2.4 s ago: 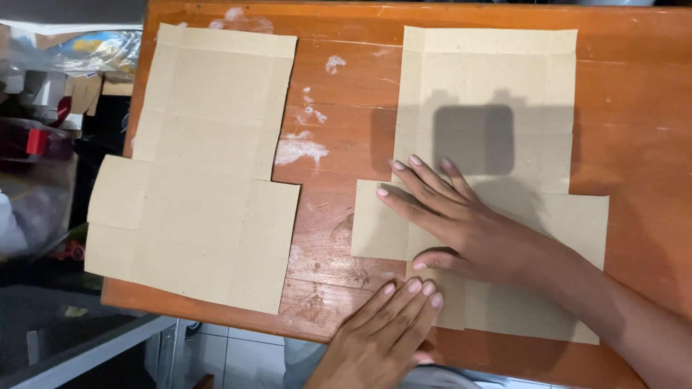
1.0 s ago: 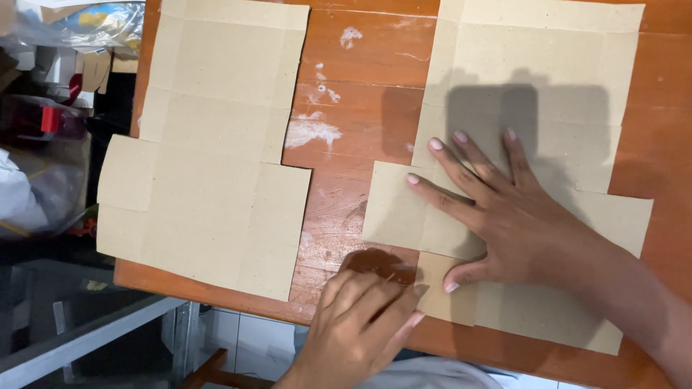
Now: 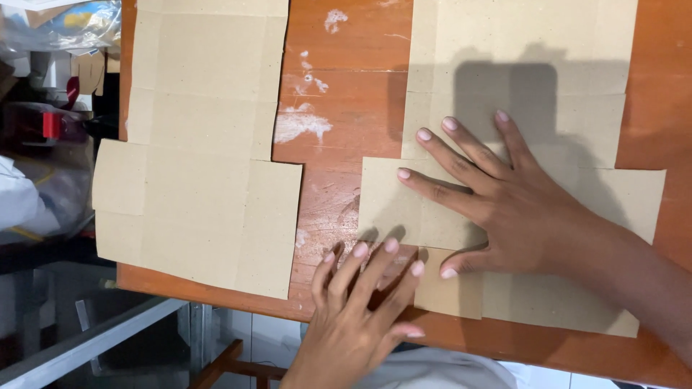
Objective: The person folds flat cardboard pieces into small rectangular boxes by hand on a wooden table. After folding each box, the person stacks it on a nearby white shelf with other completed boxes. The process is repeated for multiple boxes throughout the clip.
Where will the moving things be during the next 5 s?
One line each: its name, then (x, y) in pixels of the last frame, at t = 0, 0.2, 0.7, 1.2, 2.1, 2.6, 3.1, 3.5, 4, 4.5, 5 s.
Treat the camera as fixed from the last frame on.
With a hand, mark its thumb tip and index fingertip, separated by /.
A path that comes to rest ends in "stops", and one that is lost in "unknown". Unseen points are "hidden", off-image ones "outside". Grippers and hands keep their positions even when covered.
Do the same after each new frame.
flat brown cardboard box blank: (514, 164) (513, 164) (511, 164) (515, 165) (520, 163) (511, 164) (503, 164) (497, 166) (494, 166) (490, 167) (499, 170)
left hand: (429, 332)/(420, 265) (435, 310)/(427, 246) (423, 356)/(424, 305) (410, 267)/(387, 207) (443, 270)/(454, 226) (456, 296)/(452, 252) (455, 291)/(450, 253) (455, 290)/(451, 252) (454, 294)/(451, 254) (453, 294)/(451, 254) (434, 277)/(443, 249)
right hand: (440, 275)/(403, 175) (441, 276)/(406, 177) (441, 275)/(404, 176) (440, 276)/(407, 176) (508, 259)/(449, 111) (442, 203)/(419, 159) (413, 212)/(419, 96) (423, 185)/(409, 86) (404, 159)/(420, 46) (404, 204)/(409, 81) (412, 162)/(424, 52)

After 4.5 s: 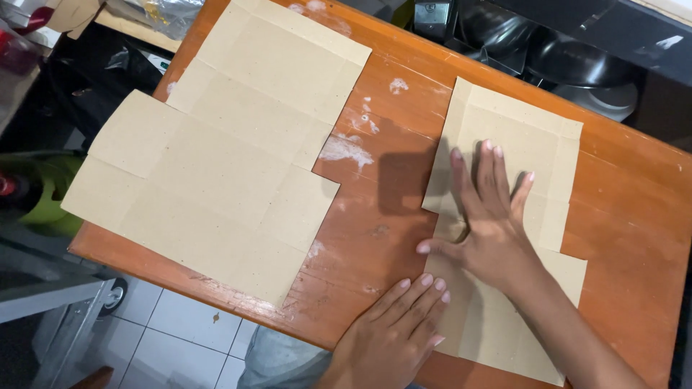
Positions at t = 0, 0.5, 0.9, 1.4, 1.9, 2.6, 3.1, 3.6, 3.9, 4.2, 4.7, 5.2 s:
flat brown cardboard box blank: (497, 232) (503, 236) (513, 236) (514, 236) (514, 236) (513, 237) (510, 250) (499, 253) (494, 254) stops
left hand: (440, 332)/(446, 296) (434, 312)/(444, 290) (475, 311)/(462, 240) (463, 305)/(461, 248) (462, 333)/(454, 274) (459, 330)/(445, 293) (457, 270)/(452, 215) (471, 302)/(463, 245) (462, 296)/(462, 243) (465, 294)/(463, 241) (469, 293)/(466, 243) (459, 295)/(463, 247)
right hand: (418, 244)/(455, 151) (437, 212)/(464, 136) (448, 195)/(462, 146) (451, 195)/(475, 147) (445, 194)/(474, 146) (447, 198)/(474, 151) (457, 196)/(470, 167) (425, 213)/(464, 146) (434, 183)/(479, 113) (424, 222)/(458, 130) (439, 187)/(459, 129) (438, 180)/(454, 128)

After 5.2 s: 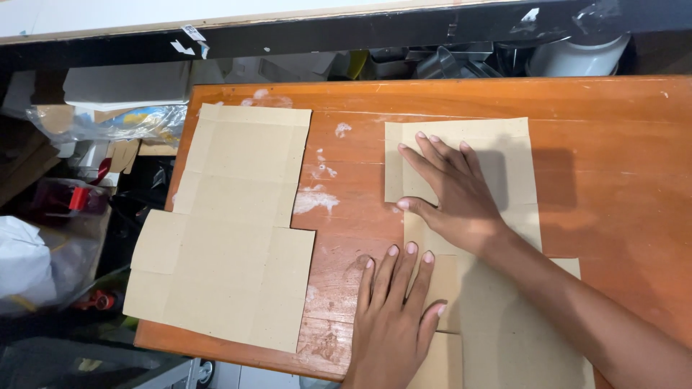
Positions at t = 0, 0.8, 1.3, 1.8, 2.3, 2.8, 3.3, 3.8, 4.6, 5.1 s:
flat brown cardboard box blank: (469, 257) (474, 256) (475, 256) (474, 252) (463, 257) (461, 244) (456, 242) (459, 242) stops
left hand: (442, 304)/(431, 258) (439, 255)/(423, 215) (449, 278)/(422, 226) (437, 252)/(413, 206) (393, 215)/(395, 163) (405, 222)/(425, 193) (426, 245)/(425, 209) (430, 248)/(431, 204) (426, 244)/(427, 203) (422, 235)/(424, 202)
right hand: (399, 200)/(400, 150) (417, 202)/(407, 150) (417, 203)/(412, 147) (419, 199)/(414, 145) (413, 206)/(408, 153) (425, 203)/(422, 146) (386, 146)/(418, 74) (388, 177)/(410, 99) (387, 170)/(404, 104) (389, 163)/(398, 103)

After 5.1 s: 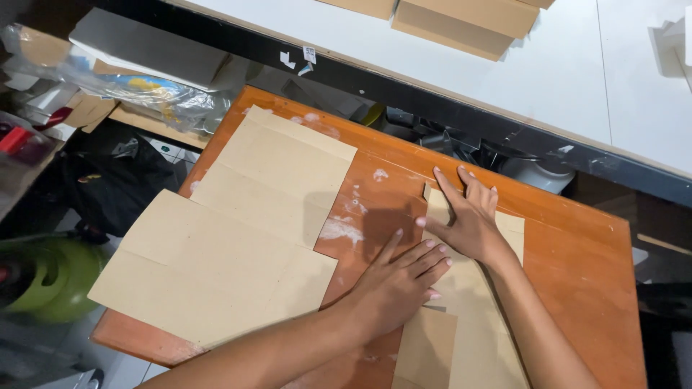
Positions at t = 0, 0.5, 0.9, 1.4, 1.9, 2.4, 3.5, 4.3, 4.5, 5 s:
left hand: (432, 291)/(445, 262) (439, 295)/(450, 263) (427, 282)/(444, 253) (437, 282)/(442, 244) (436, 283)/(443, 246) (430, 285)/(435, 252) (434, 287)/(439, 256) (430, 274)/(438, 258) (431, 258)/(441, 252) (437, 264)/(441, 220)
right hand: (419, 218)/(435, 170) (428, 209)/(433, 175) (421, 229)/(427, 178) (423, 212)/(436, 171) (439, 201)/(435, 197) (431, 200)/(436, 172) (430, 184)/(444, 188) (440, 181)/(446, 186) (516, 188)/(514, 180) (518, 229)/(525, 204)

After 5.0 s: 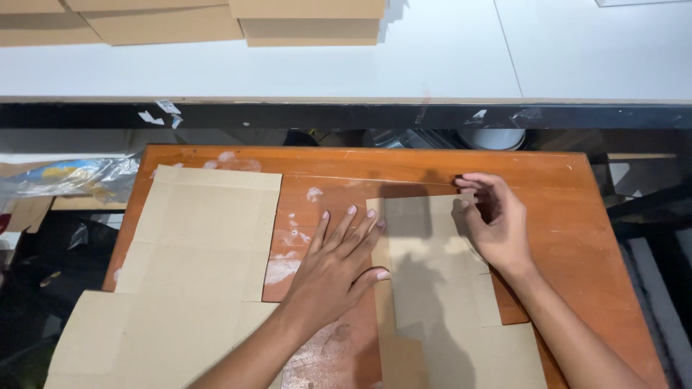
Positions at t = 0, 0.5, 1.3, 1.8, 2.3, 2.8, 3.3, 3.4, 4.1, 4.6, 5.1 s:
left hand: (388, 273)/(382, 223) (385, 270)/(384, 226) (442, 243)/(441, 213) (439, 243)/(440, 217) (438, 241)/(442, 214) (439, 241)/(441, 216) (438, 241)/(445, 214) (437, 241)/(445, 213) (439, 240)/(441, 212) (442, 248)/(444, 229) (440, 245)/(437, 232)
right hand: (466, 204)/(465, 177) (449, 206)/(449, 192) (447, 202)/(447, 183) (450, 193)/(460, 157) (453, 201)/(458, 159) (454, 206)/(456, 159) (455, 205)/(460, 161) (453, 198)/(460, 162) (484, 198)/(481, 206) (462, 231)/(453, 220) (453, 220)/(460, 182)

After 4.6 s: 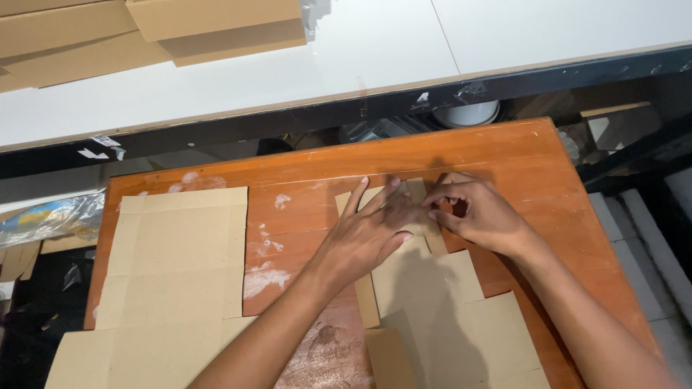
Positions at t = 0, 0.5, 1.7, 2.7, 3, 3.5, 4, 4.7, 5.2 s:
left hand: (412, 236)/(414, 216) (411, 233)/(409, 220) (408, 231)/(408, 217) (412, 236)/(414, 227) (409, 247)/(434, 242) (421, 257)/(423, 257) (430, 251)/(423, 252) stops
right hand: (433, 216)/(423, 205) (424, 206)/(426, 166) (437, 219)/(432, 160) (450, 285)/(422, 190) (433, 293)/(418, 191) (430, 283)/(416, 192) (439, 266)/(418, 191) (455, 301)/(414, 199) (441, 299)/(414, 192)

